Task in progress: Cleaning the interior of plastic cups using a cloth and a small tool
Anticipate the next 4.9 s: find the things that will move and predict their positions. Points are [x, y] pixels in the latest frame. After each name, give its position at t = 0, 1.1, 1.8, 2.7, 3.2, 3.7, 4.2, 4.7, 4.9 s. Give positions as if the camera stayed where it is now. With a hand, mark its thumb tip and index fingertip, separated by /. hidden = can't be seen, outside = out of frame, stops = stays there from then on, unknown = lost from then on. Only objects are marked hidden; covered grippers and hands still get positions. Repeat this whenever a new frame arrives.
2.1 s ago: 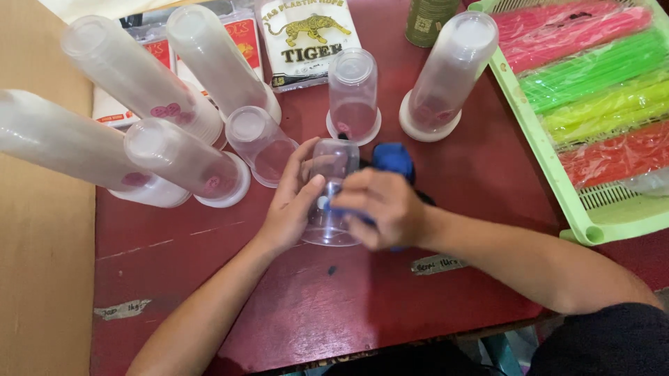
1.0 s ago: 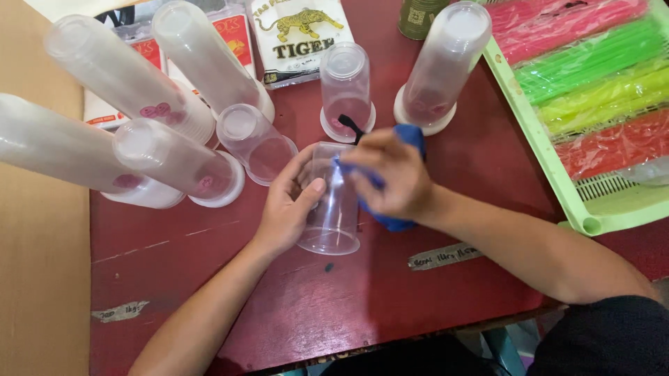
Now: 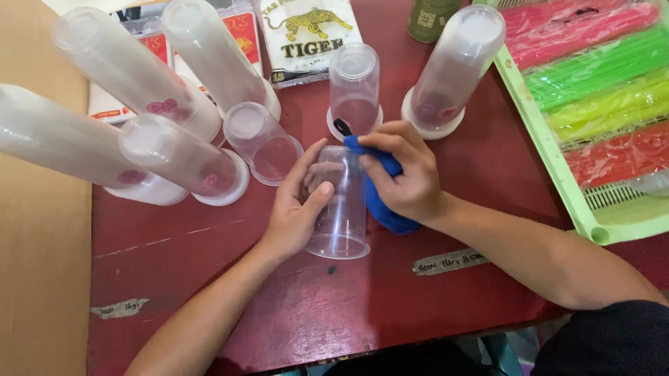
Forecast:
clear plastic cup with pink sticker: [339, 203] [340, 204] [341, 195] [332, 205] [325, 197] [327, 191] [338, 204] [340, 210] [336, 206]
left hand: [330, 185]/[323, 141] [331, 191]/[328, 143] [325, 184]/[313, 133] [320, 173]/[331, 143] [310, 172]/[322, 145] [311, 174]/[311, 136] [329, 188]/[333, 141] [335, 197]/[336, 145] [322, 185]/[330, 140]
right hand: [362, 153]/[361, 139] [366, 154]/[365, 143] [363, 159]/[356, 143] [349, 203]/[333, 189] [341, 231]/[328, 220] [343, 205]/[331, 195] [369, 149]/[363, 136] [372, 147]/[363, 137] [371, 139]/[360, 132]

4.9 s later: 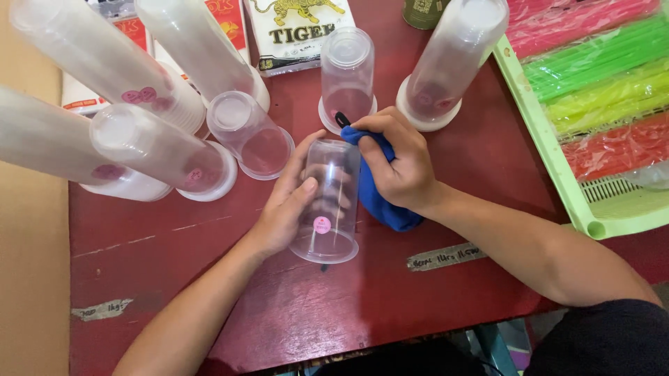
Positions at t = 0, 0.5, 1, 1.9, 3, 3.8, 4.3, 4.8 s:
clear plastic cup with pink sticker: [328, 202] [330, 205] [330, 204] [314, 185] [329, 209] [332, 211] [328, 208] [320, 198]
blue cloth with black loop: [379, 185] [380, 188] [379, 187] [375, 177] [378, 187] [380, 197] [376, 195] [389, 162]
left hand: [313, 181]/[321, 133] [317, 183]/[324, 135] [320, 184]/[325, 137] [295, 161]/[302, 132] [327, 190]/[334, 146] [329, 194]/[334, 144] [308, 177]/[325, 145] [295, 175]/[309, 135]
right hand: [365, 132]/[353, 124] [364, 133]/[352, 128] [366, 131]/[354, 125] [332, 242]/[320, 230] [354, 155]/[347, 144] [359, 157]/[347, 146] [352, 156]/[341, 140] [342, 210]/[328, 202]

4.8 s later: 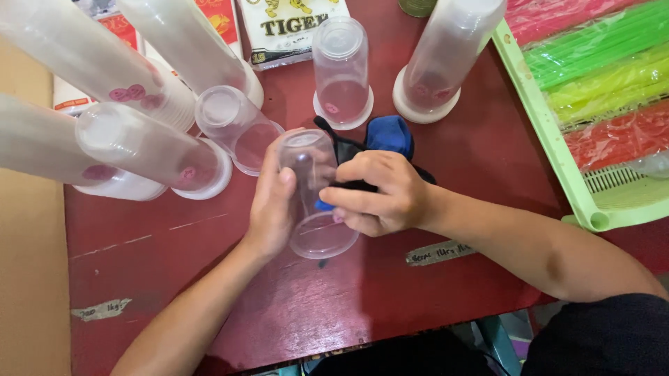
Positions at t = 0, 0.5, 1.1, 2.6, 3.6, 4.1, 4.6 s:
blue cloth with black loop: [385, 157] [382, 185] [397, 176] [363, 217] [372, 208] [376, 184] [370, 187]
left hand: [288, 172]/[303, 131] [344, 218]/[318, 147] [354, 221]/[331, 155] [335, 210]/[302, 146] [285, 191]/[296, 135] [297, 164]/[318, 147] [297, 159]/[324, 141]
right hand: [338, 206]/[323, 198] [340, 204]/[329, 186] [346, 199]/[337, 189] [346, 147]/[334, 137] [344, 151]/[339, 130] [337, 142]/[327, 130] [343, 138]/[333, 125]

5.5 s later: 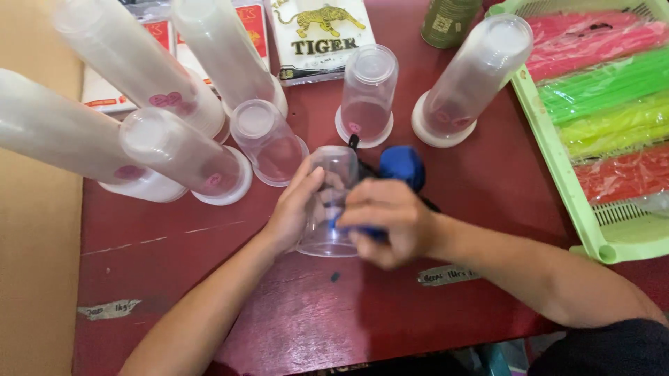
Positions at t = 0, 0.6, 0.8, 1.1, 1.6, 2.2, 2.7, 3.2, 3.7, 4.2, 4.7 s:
clear plastic cup with pink sticker: [331, 203] [334, 212] [337, 218] [339, 209] [341, 213] [336, 210] [328, 209] [332, 215] [336, 213] [330, 210] [339, 221]
blue cloth with black loop: [395, 188] [401, 188] [387, 200] [395, 191] [393, 200] [394, 202] [399, 202] [399, 200] [398, 196] [402, 201] [398, 207]
left hand: [320, 173]/[332, 152] [320, 176]/[335, 153] [328, 182]/[340, 153] [327, 175]/[334, 150] [323, 173]/[345, 156] [321, 172]/[338, 157] [318, 173]/[332, 156] [321, 177]/[339, 158] [325, 177]/[344, 162] [314, 171]/[343, 170] [331, 183]/[346, 162]
right hand: [348, 230]/[339, 219] [340, 232]/[333, 224] [346, 245]/[340, 216] [345, 209]/[343, 194] [365, 155]/[360, 141] [361, 167]/[351, 155] [349, 275]/[335, 271] [352, 175]/[346, 162] [358, 165]/[357, 147] [333, 259]/[317, 259] [358, 165]/[349, 153]

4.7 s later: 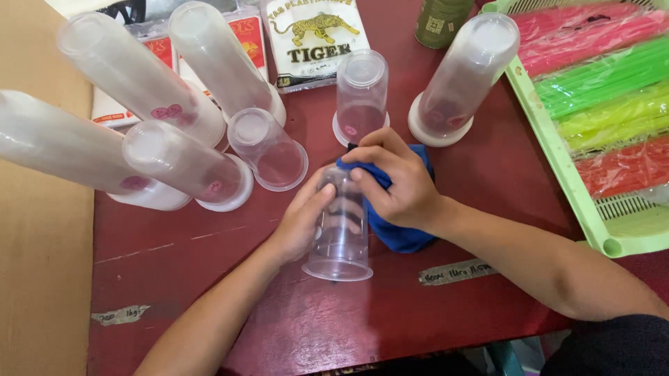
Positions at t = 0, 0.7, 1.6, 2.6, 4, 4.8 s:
clear plastic cup with pink sticker: [340, 222] [339, 219] [331, 209] [335, 210] [338, 228] [332, 216]
blue cloth with black loop: [395, 207] [395, 199] [397, 193] [393, 189] [393, 205] [390, 193]
left hand: [330, 186]/[346, 164] [321, 180]/[339, 165] [314, 173]/[329, 158] [318, 175]/[333, 159] [323, 178]/[346, 172] [312, 171]/[336, 162]
right hand: [354, 167]/[345, 156] [347, 174]/[336, 163] [331, 232]/[321, 220] [339, 217]/[333, 210] [350, 166]/[343, 157] [343, 245]/[328, 236]

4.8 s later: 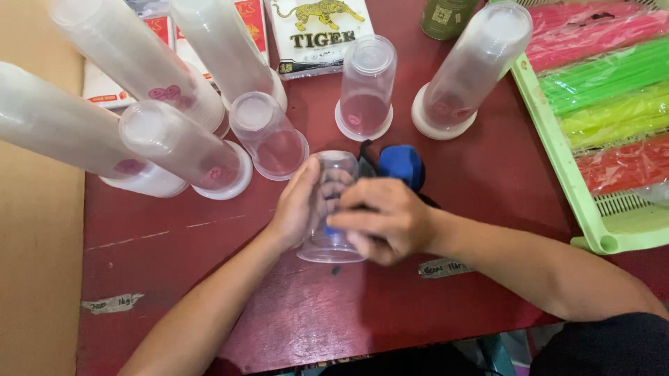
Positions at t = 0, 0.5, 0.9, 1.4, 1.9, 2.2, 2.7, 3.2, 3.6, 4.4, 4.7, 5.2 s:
left hand: [313, 160]/[338, 153] [323, 166]/[345, 157] [319, 160]/[338, 153] [322, 170]/[337, 158] [314, 166]/[331, 149] [320, 167]/[342, 152] [318, 166]/[334, 151] [329, 175]/[345, 153] [333, 180]/[343, 151] [315, 163]/[338, 150] [326, 172]/[343, 150] [321, 171]/[341, 150]
right hand: [346, 235]/[331, 226] [357, 181]/[344, 170] [348, 182]/[340, 157] [340, 188]/[331, 164] [336, 217]/[318, 198] [350, 164]/[344, 144] [338, 268]/[328, 262] [352, 161]/[350, 142] [352, 169]/[344, 149] [341, 208]/[330, 194] [358, 161]/[345, 143] [345, 203]/[331, 186]

